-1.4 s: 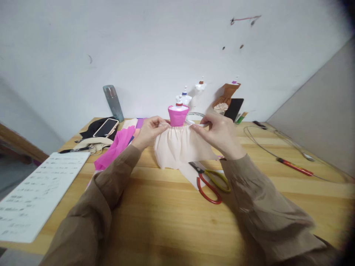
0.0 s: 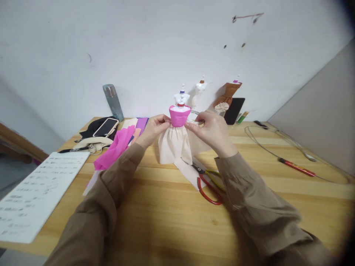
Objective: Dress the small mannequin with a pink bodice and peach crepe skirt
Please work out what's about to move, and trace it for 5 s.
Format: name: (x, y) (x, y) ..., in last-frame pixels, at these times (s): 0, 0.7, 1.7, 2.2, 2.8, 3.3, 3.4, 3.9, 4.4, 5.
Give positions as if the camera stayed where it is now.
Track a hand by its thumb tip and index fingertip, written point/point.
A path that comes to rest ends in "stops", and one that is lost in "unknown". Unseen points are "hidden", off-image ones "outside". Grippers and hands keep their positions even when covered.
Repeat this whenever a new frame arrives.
small mannequin with pink bodice: (180, 116) (180, 116) (180, 116) (180, 116) (180, 116) (179, 115) (178, 115) (168, 119) stops
peach crepe skirt: (177, 144) (178, 144) (177, 144) (178, 143) (178, 143) (181, 143) (181, 144) (177, 155) (180, 153) (177, 148)
roll of white tape: (196, 117) (196, 118) (195, 118) (196, 118) (195, 117) (197, 117) (195, 118) (187, 121) (190, 123) (194, 121)
left hand: (172, 124)/(171, 124) (173, 124)/(173, 122) (173, 124)/(176, 121) (177, 122)/(174, 119) (171, 117)/(177, 124) (183, 125)/(183, 122) (182, 125)/(182, 124) (164, 128)/(173, 126) (168, 129)/(171, 126) (173, 128)/(173, 124)
right hand: (185, 123)/(196, 125) (185, 123)/(197, 126) (185, 123)/(196, 126) (185, 123)/(197, 126) (185, 123)/(196, 125) (193, 117)/(198, 127) (201, 113)/(197, 126) (191, 130)/(188, 131) (191, 133)/(195, 133) (187, 130)/(198, 130)

